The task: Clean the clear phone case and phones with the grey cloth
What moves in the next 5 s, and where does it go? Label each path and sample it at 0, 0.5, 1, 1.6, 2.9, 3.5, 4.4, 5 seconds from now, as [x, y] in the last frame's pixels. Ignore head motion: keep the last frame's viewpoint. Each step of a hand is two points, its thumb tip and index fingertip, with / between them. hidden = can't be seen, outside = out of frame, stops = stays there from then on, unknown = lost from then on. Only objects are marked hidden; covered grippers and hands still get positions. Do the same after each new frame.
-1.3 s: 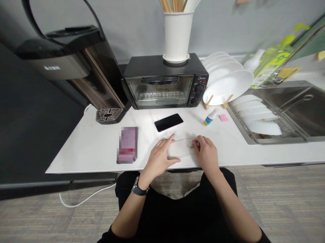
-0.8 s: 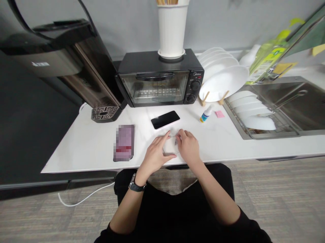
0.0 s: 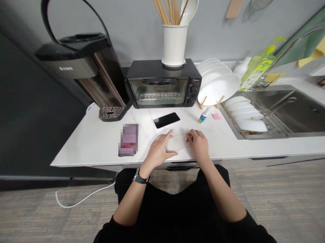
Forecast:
pink smartphone: [167, 120] [167, 120] [167, 120] [167, 120] [168, 120] [170, 117] [174, 120] [175, 119]
grey cloth: [188, 138] [170, 145] [183, 137] [186, 143] [204, 142] [204, 142] [174, 119] [181, 117]
left hand: [176, 154]/[173, 130] [173, 152]/[172, 130] [176, 153]/[173, 130] [176, 153]/[172, 131] [171, 128]/[165, 119] [174, 119]/[172, 114] [171, 110]/[179, 114] [171, 109]/[180, 111]
right hand: [188, 135]/[187, 137] [171, 146]/[170, 149] [182, 135]/[181, 136] [184, 142]/[183, 143] [212, 136]/[209, 140] [213, 137]/[210, 141] [172, 117]/[172, 120] [180, 111]/[180, 114]

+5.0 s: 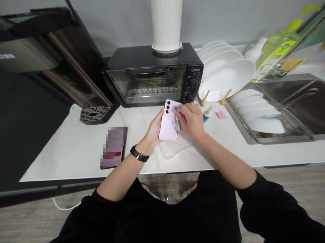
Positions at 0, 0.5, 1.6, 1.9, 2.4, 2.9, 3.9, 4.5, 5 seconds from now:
pink smartphone: [170, 120] hidden [171, 121] [161, 114] [174, 127] [167, 118] [170, 120] stops
grey cloth: [177, 119] [166, 125] [170, 127] [165, 127] [183, 116] [164, 131] [165, 125] [177, 114] [165, 127]
right hand: [176, 111]/[176, 115] [163, 127]/[164, 128] [165, 124]/[167, 125] [162, 131]/[164, 130] [178, 108]/[180, 112] [161, 133]/[162, 132] [163, 127]/[163, 127] [174, 114]/[172, 113] [164, 128]/[161, 127]

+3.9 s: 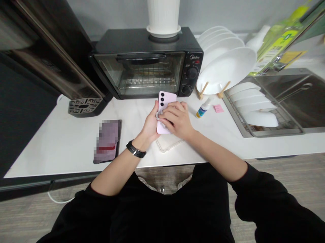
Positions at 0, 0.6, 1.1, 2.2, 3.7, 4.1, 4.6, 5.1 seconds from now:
pink smartphone: [167, 113] [167, 113] [166, 113] [169, 120] [170, 115] [161, 110] [172, 119] [166, 112]
grey cloth: [161, 117] [174, 107] [161, 119] [169, 112] [163, 120] [170, 115] [176, 102] [162, 122]
left hand: [159, 100]/[172, 99] [159, 100]/[173, 101] [156, 101]/[169, 99] [166, 103]/[175, 104] [163, 103]/[173, 101] [151, 99]/[164, 94] [165, 106]/[174, 103] [157, 101]/[170, 101]
right hand: [159, 119]/[159, 119] [171, 106]/[169, 105] [160, 120]/[157, 119] [166, 113]/[165, 113] [162, 123]/[161, 124] [168, 117]/[167, 119] [172, 107]/[169, 107] [162, 128]/[162, 128]

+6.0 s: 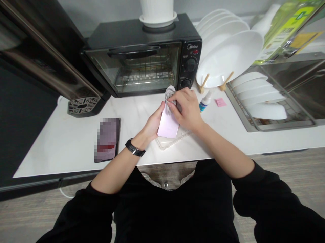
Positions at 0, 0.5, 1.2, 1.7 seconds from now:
grey cloth: [170, 97] [158, 115] [171, 92] [156, 94]
right hand: [167, 104]/[167, 104] [159, 125]/[161, 126] [171, 100]/[166, 98] [160, 117]/[150, 104]

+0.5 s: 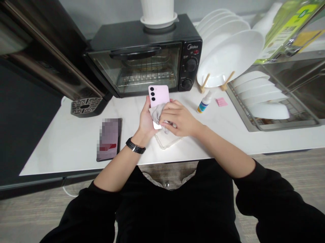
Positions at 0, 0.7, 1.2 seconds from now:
pink smartphone: [160, 107] [168, 112] [164, 111]
grey cloth: [159, 115] [172, 92] [156, 95]
left hand: [148, 95]/[164, 94] [160, 98]/[173, 95] [154, 100]/[164, 95]
right hand: [160, 125]/[161, 125] [171, 100]/[167, 98] [160, 117]/[150, 104]

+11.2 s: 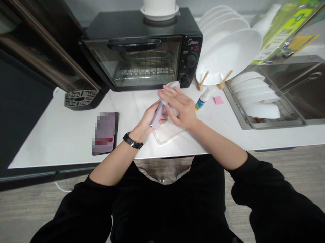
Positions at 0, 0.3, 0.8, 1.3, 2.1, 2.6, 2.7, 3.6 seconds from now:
pink smartphone: [161, 109] [162, 110] [162, 112] [155, 113] [155, 97] [160, 96] [166, 103] [162, 102]
grey cloth: [172, 92] [153, 112] [174, 86] [172, 97] [174, 105] [181, 89] [181, 88] [166, 94]
right hand: [168, 108]/[156, 94] [159, 130]/[142, 122] [170, 104]/[157, 92] [171, 98]/[163, 97] [171, 91]/[166, 95] [183, 89]/[187, 69] [186, 91]/[183, 71] [173, 104]/[165, 87]

